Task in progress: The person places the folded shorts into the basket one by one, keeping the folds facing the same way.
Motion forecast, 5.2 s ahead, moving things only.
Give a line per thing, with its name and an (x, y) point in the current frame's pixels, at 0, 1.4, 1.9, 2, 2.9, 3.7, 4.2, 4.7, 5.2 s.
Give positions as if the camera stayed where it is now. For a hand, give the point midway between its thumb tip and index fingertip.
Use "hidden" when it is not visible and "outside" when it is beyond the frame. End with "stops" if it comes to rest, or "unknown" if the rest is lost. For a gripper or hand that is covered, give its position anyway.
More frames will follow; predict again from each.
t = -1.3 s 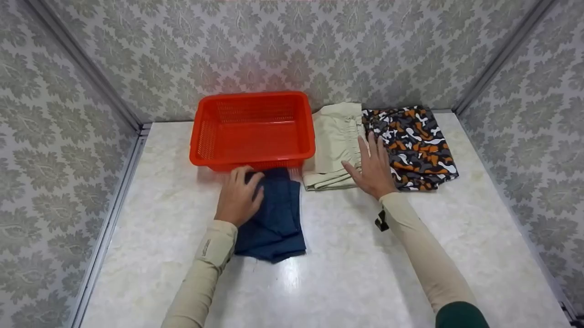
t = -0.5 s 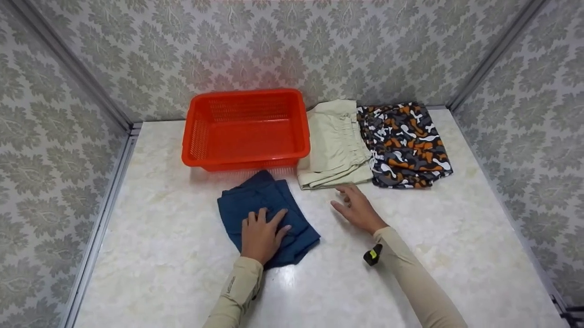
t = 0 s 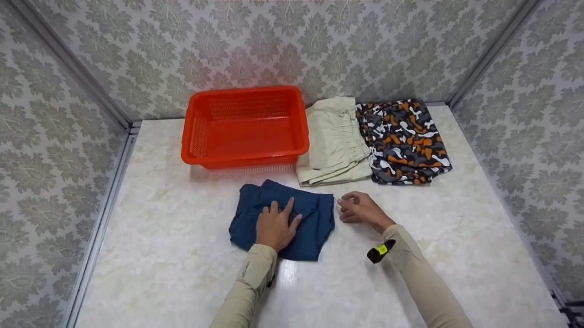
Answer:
folded dark blue shorts: (282, 220) (304, 216) (310, 218) (311, 219) (277, 146) (257, 128) (258, 134) stops
left hand: (292, 205) (268, 200) (274, 206) (273, 205) (240, 138) (226, 114) (234, 126) (242, 136) (260, 179)
right hand: (334, 197) (326, 193) (327, 192) (327, 193) (294, 124) (278, 115) (276, 141) (294, 125) (383, 147)

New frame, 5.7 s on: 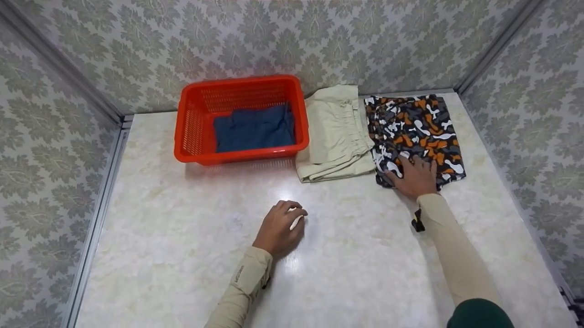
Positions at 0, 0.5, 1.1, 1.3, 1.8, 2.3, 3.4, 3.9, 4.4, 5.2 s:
folded orange camouflage shorts: (415, 141) (417, 170) (404, 201) (396, 208) (373, 218) (358, 219) (327, 229) (328, 228) (313, 191) (252, 123)
left hand: (300, 214) (312, 223) (311, 210) (314, 211) (323, 210) (310, 212) (278, 216) (279, 219) (259, 186) (197, 112)
right hand: (387, 162) (375, 176) (357, 197) (351, 206) (329, 202) (318, 202) (359, 199) (356, 198) (348, 161) (291, 101)

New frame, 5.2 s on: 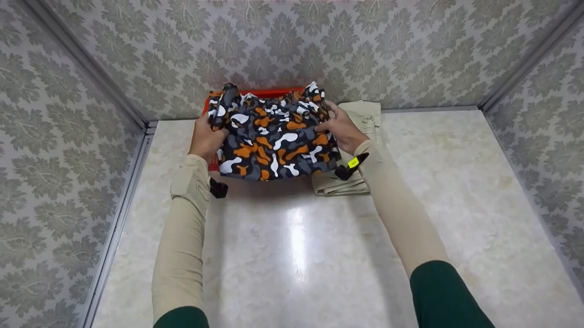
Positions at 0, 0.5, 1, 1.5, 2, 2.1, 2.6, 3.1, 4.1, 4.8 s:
folded cream shorts: (354, 151) (354, 151) (354, 151) (354, 151) (354, 151) (354, 151) (354, 151) (354, 151) (370, 177) (372, 182)
left hand: (221, 121) (218, 113) (221, 114) (251, 132) (268, 155) (268, 155) (269, 145) (289, 191) (346, 200) (362, 222)
right hand: (313, 113) (306, 104) (301, 109) (286, 127) (278, 154) (277, 156) (313, 123) (335, 165) (349, 170) (340, 175)

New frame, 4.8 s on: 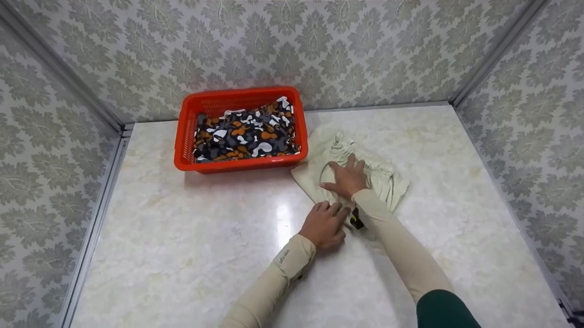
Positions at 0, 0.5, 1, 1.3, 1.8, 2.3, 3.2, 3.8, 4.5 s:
folded cream shorts: (349, 176) (352, 184) (353, 190) (352, 191) (351, 192) (353, 193) (325, 142) (253, 124) (247, 129)
left hand: (342, 216) (306, 181) (309, 180) (308, 188) (305, 181) (311, 187) (276, 133) (207, 118) (230, 128)
right hand: (320, 171) (323, 187) (326, 198) (336, 184) (385, 171) (374, 178) (349, 128) (280, 106) (266, 120)

